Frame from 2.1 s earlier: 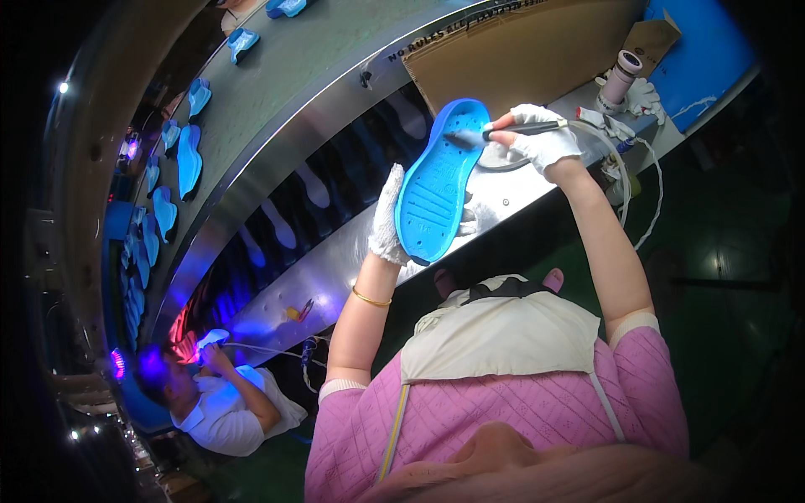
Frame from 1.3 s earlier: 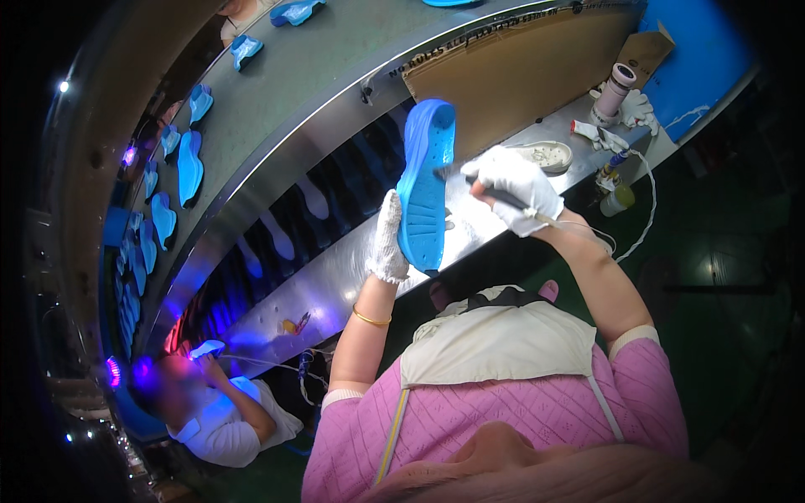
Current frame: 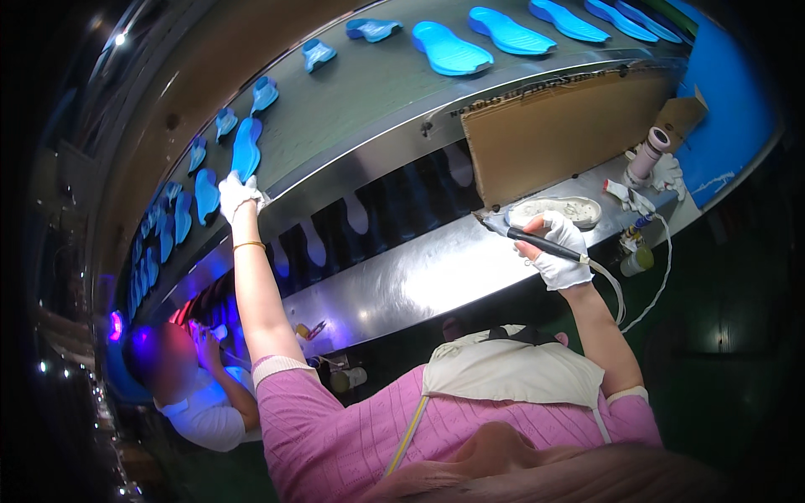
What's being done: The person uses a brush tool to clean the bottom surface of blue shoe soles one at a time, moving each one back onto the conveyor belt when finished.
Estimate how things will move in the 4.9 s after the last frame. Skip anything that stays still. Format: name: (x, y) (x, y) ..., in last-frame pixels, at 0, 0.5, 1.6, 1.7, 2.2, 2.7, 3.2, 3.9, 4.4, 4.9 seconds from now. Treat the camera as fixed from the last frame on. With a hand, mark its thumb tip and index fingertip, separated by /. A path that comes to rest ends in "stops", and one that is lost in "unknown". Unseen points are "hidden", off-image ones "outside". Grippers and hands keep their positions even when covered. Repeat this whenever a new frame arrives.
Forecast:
black-handled brush with hose: (543, 244) (539, 231) (498, 251) (487, 268) (521, 282) (500, 291) (516, 262) (500, 278) (517, 251) (531, 257)
blue shoe sole: (247, 148) (242, 191) (459, 275) (456, 275) (463, 282) (439, 233) (412, 220) (457, 225) (463, 241) (431, 253)
left hand: (253, 178)/(237, 171) (175, 218)/(191, 187) (404, 241)/(447, 226) (402, 237)/(447, 223) (421, 256)/(468, 247) (386, 239)/(454, 205) (358, 248)/(432, 190) (441, 193)/(461, 202) (452, 204)/(460, 210) (388, 216)/(438, 215)
right hand: (518, 248)/(526, 230) (515, 231)/(522, 216) (471, 254)/(474, 244) (467, 271)/(470, 260) (494, 285)/(495, 281) (481, 293)/(483, 286) (495, 270)/(496, 260) (484, 288)/(482, 283) (496, 270)/(497, 265) (503, 266)/(510, 255)

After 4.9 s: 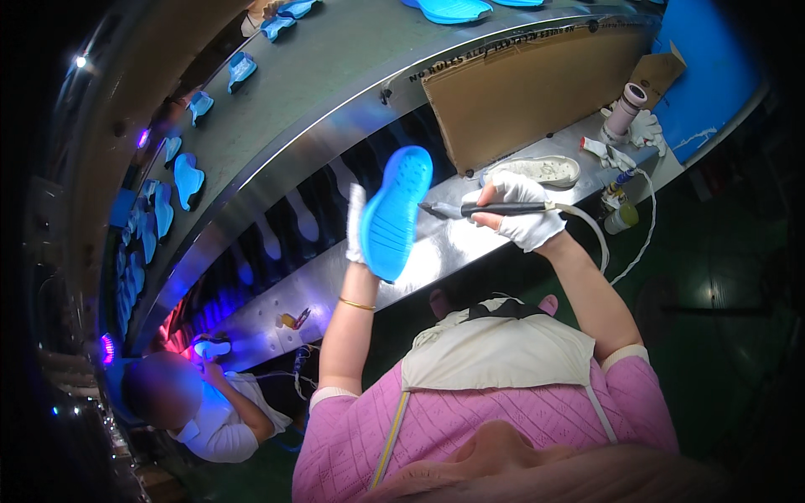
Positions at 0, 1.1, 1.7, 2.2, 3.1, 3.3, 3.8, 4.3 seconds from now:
black-handled brush with hose: (503, 209) (460, 245) (468, 241) (467, 247) (476, 260) (481, 266) (485, 239) (489, 229)
blue shoe sole: (396, 213) (413, 222) (385, 187) (363, 182) (403, 168) (400, 172) (448, 205) (455, 202)
left hand: (354, 184)/(405, 179) (377, 210)/(416, 189) (348, 214)/(403, 170) (334, 215)/(386, 164) (354, 180)/(422, 154) (351, 179)/(419, 155) (410, 176)/(438, 189) (412, 175)/(449, 184)
right hand: (475, 221)/(480, 208) (451, 250)/(450, 240) (445, 252)/(448, 243) (442, 255)/(444, 247) (456, 265)/(455, 262) (459, 285)/(455, 278) (467, 263)/(463, 257) (470, 249)/(469, 240)

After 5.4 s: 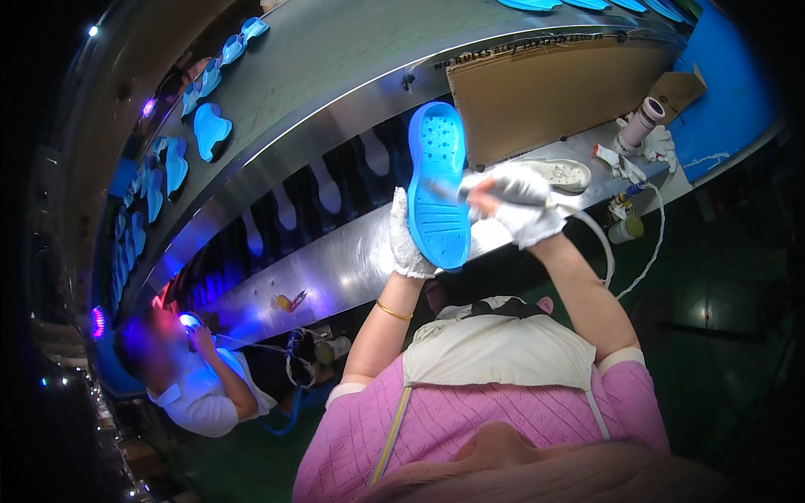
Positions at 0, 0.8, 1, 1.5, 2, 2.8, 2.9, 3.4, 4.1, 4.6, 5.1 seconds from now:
black-handled brush with hose: (496, 195) (524, 244) (540, 236) (538, 244) (534, 221) (497, 206) (496, 199) (476, 251) (494, 262) (485, 257) (487, 251)
blue shoe sole: (438, 185) (405, 171) (333, 94) (334, 57) stops
blue shoe sole: (210, 131) (210, 131) (210, 131) (213, 121) (241, 124) (445, 259) (456, 252) (438, 253) (430, 246) (370, 220) (405, 204)
left hand: (396, 190)/(446, 178) (359, 176)/(417, 162) (277, 96)/(349, 69) (232, 138)/(217, 128) (174, 170)/(185, 155) (371, 217)/(429, 195) (384, 216)/(435, 192) (373, 213)/(422, 194) (381, 238)/(435, 215) (319, 236)/(391, 173) (344, 216)/(422, 165)
right hand: (471, 203)/(472, 194) (501, 239)/(496, 233) (511, 230)/(514, 221) (516, 244)/(523, 231) (512, 224)/(518, 212) (465, 208)/(473, 197) (459, 205)/(469, 193) (451, 251)/(452, 239) (469, 273)/(467, 265) (458, 273)/(456, 262) (471, 267)/(469, 258)

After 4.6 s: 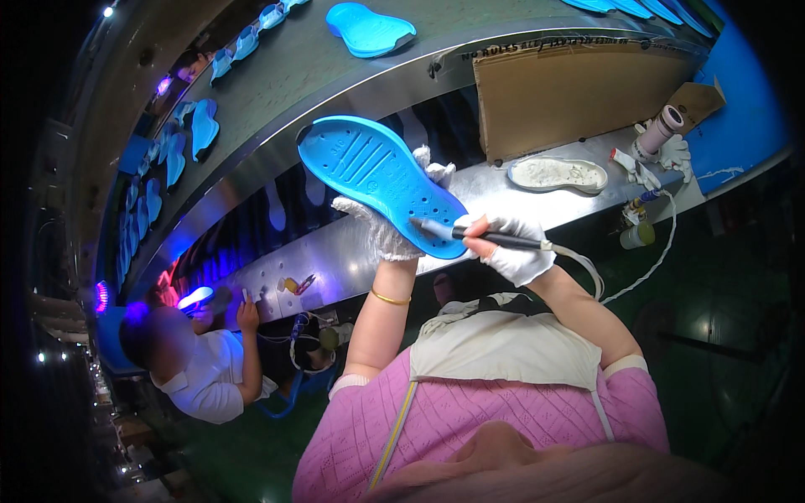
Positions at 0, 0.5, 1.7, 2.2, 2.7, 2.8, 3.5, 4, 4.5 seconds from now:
black-handled brush with hose: (496, 238) (498, 233) (533, 203) (529, 191) (499, 254) (504, 243) (505, 250) (515, 228) (509, 259)
blue shoe sole: (384, 186) (420, 172) (415, 159) (468, 219) (447, 199) (446, 200) (436, 159) (412, 150) (424, 149)
left hand: (332, 205)/(408, 149) (358, 185)/(439, 144) (360, 153)/(421, 144) (434, 197)/(471, 190) (405, 185)/(452, 170) (398, 183)/(448, 165) (387, 177)/(452, 146) (368, 177)/(425, 137) (370, 160)/(439, 137)
right hand: (467, 252)/(466, 240) (481, 249)/(479, 239) (507, 220)/(511, 213) (496, 194)/(502, 185) (481, 246)/(477, 234) (481, 251)/(479, 238) (483, 249)/(488, 239) (482, 238)/(480, 229) (481, 270)/(481, 265)

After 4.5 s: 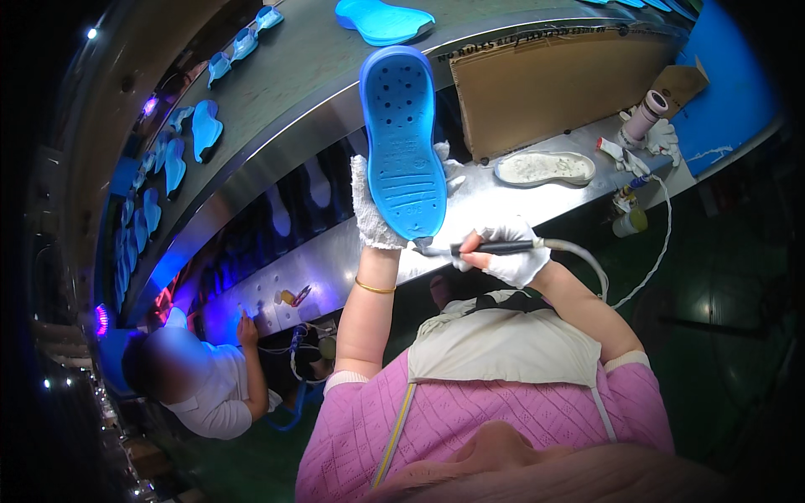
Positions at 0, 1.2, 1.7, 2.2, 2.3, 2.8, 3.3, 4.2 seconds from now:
black-handled brush with hose: (493, 248) (494, 216) (505, 208) (484, 244) (484, 255) (503, 198) (498, 248) (547, 250)
blue shoe sole: (402, 145) (463, 176) (443, 159) (434, 162) (434, 169) (443, 192) (440, 203) (327, 44)
left hand: (351, 158)/(417, 132) (428, 147)/(447, 165) (393, 147)/(451, 149) (391, 170)/(445, 155) (392, 176)/(445, 161) (394, 199)/(450, 186) (398, 208)/(441, 196) (336, 74)/(348, 55)
right hand: (466, 260)/(466, 255) (476, 238)/(472, 230) (477, 229)/(476, 217) (461, 246)/(463, 234) (459, 255)/(458, 241) (475, 211)/(474, 200) (476, 254)/(475, 243) (530, 239)/(525, 240)

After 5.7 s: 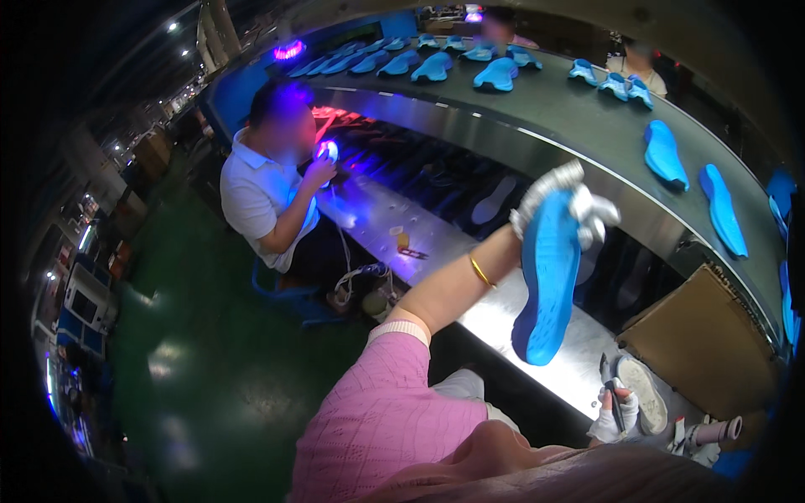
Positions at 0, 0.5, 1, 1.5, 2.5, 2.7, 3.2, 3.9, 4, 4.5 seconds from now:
black-handled brush with hose: (615, 402) (588, 418) (550, 407) (536, 402) (553, 417) (555, 411) (569, 405) (576, 393) (568, 396) (606, 405)
blue shoe sole: (550, 274) (521, 380) (533, 393) (517, 370) (561, 334) (566, 317) (591, 332) (587, 345) (583, 342) (594, 307)
left hand: (566, 169)/(571, 211) (526, 316)/(563, 355) (533, 333)/(567, 359) (519, 309)/(549, 330) (538, 303)/(582, 329) (535, 290)/(591, 311) (562, 308)/(606, 332) (611, 323)/(598, 334) (610, 322)/(596, 331) (584, 272)/(600, 295)
right hand: (605, 391)/(615, 390) (577, 403)/(584, 401) (542, 390)/(556, 386) (521, 391)/(532, 389) (542, 406)/(548, 405) (547, 398)/(552, 396) (556, 398)/(563, 394) (559, 387)/(564, 384) (555, 390)/(559, 385) (585, 396)/(593, 392)

